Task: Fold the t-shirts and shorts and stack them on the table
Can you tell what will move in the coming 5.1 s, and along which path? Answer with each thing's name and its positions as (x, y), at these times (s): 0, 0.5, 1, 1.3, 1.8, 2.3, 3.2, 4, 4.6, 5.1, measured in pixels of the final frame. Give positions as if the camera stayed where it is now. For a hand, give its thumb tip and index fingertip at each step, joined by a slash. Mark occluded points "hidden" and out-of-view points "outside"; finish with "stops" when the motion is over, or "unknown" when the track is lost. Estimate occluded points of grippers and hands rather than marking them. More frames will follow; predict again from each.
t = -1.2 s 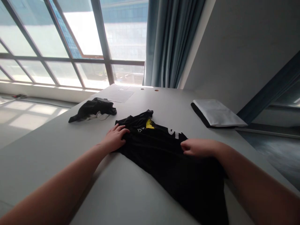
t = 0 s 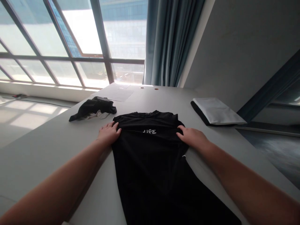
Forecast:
black t-shirt with white and yellow print: (155, 166) (154, 165) (154, 166) (151, 165) (151, 164) (144, 161) (149, 162) (154, 159) stops
left hand: (121, 128)/(118, 123) (112, 125)/(106, 120) (103, 121)/(99, 122) (100, 119)/(95, 116) (129, 134)/(126, 127) (132, 122)/(133, 117) (130, 145)/(135, 131) (145, 220)/(154, 202) (133, 223)/(135, 219) (144, 157)/(149, 146)
right hand: (178, 133)/(180, 129) (186, 128)/(184, 123) (177, 133)/(176, 125) (179, 133)/(180, 128) (178, 131)/(178, 125) (181, 126)/(184, 122) (200, 159)/(194, 166) (173, 153)/(175, 154) (193, 193)/(203, 199) (176, 189)/(169, 191)

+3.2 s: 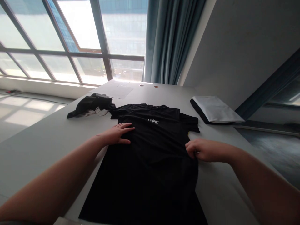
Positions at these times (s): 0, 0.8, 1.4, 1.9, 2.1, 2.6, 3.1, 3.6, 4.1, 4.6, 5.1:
black t-shirt with white and yellow print: (149, 159) (154, 156) (153, 156) (154, 157) (155, 159) (155, 159) (157, 157) stops
left hand: (130, 142)/(135, 128) (146, 216)/(155, 198) (135, 219)/(137, 215) (145, 154)/(150, 143) (147, 155)/(151, 143) (151, 163)/(156, 149) (157, 193)/(170, 174) (156, 174)/(162, 159) (155, 130)/(152, 121) (155, 110)/(151, 106) (155, 108)/(151, 104)
right hand: (200, 156)/(195, 163) (173, 150)/(176, 151) (193, 189)/(204, 195) (178, 185)/(170, 187) (173, 140)/(169, 133) (181, 129)/(181, 123) (188, 125)/(186, 123) (176, 138)/(174, 127) (177, 135)/(175, 127) (177, 127)/(178, 124) (164, 111)/(164, 108)

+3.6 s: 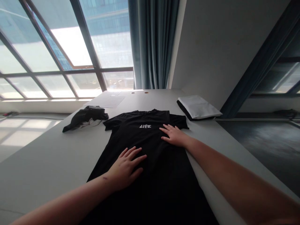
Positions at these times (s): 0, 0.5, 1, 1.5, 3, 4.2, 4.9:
black t-shirt with white and yellow print: (149, 161) (149, 161) (149, 161) (149, 161) (151, 154) (150, 152) (148, 145)
left hand: (141, 171)/(147, 157) (142, 132)/(140, 125) (143, 115)/(140, 112) (143, 113)/(140, 110) unknown
right hand: (161, 137)/(160, 128) (162, 135)/(160, 128) (162, 127)/(164, 124) (152, 115)/(152, 112) (169, 114)/(168, 114) (182, 116)/(184, 115) (158, 121)/(158, 115)

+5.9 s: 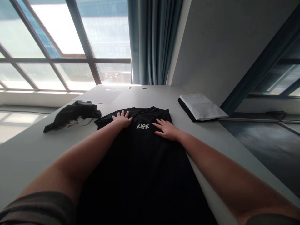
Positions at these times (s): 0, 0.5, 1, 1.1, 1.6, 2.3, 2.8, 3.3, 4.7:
black t-shirt with white and yellow print: (143, 162) (139, 165) (140, 163) (140, 163) (141, 163) (142, 165) (142, 165) (136, 166) (145, 157)
left hand: (132, 117)/(127, 112) (104, 123)/(101, 122) (102, 121)/(102, 119) (103, 119)/(102, 117) (123, 129)/(127, 118) (126, 132)/(127, 123) (107, 150)/(105, 136) (73, 201)/(79, 175) outside/(122, 224)

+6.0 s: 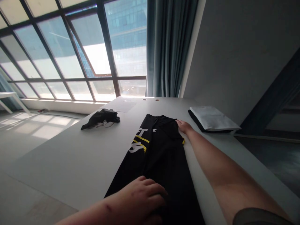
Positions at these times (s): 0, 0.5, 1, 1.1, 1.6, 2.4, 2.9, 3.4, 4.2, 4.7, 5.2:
black t-shirt with white and yellow print: (158, 162) (157, 163) (149, 163) (149, 162) (151, 160) (152, 149) (154, 151) (157, 151) (160, 162) (161, 162) (159, 166)
left hand: (161, 224)/(166, 210) outside outside (144, 223)/(142, 223) (145, 208)/(146, 198) (146, 160)/(145, 161) (133, 175)/(142, 166) (139, 178)/(146, 168) (142, 158)/(143, 156) (140, 152)/(145, 148) (138, 156)/(143, 155)
right hand: (178, 122)/(175, 122) (175, 122)/(173, 122) (167, 112)/(164, 113) (162, 114)/(161, 114) (155, 119)/(157, 115) (166, 177)/(154, 160) (163, 179)/(157, 177) (168, 168)/(169, 178) (170, 160)/(174, 170) (176, 157)/(176, 155) (174, 162)/(174, 165)

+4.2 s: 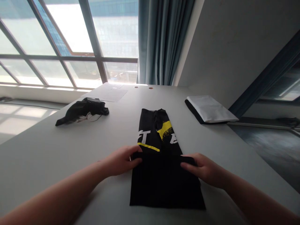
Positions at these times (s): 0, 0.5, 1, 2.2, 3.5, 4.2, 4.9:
black t-shirt with white and yellow print: (160, 161) (161, 160) (158, 165) (155, 174) (157, 184) stops
left hand: (141, 163)/(142, 159) (137, 154)/(143, 148) (134, 159)/(142, 157) (145, 121)/(145, 118) (133, 148)/(139, 144) (131, 151)/(136, 153) (150, 153)/(152, 139)
right hand: (179, 166)/(181, 174) (179, 156)/(179, 153) (179, 163)/(178, 166) (165, 125)/(163, 121) (181, 142)/(176, 139) (182, 153)/(178, 156) (162, 148)/(161, 135)

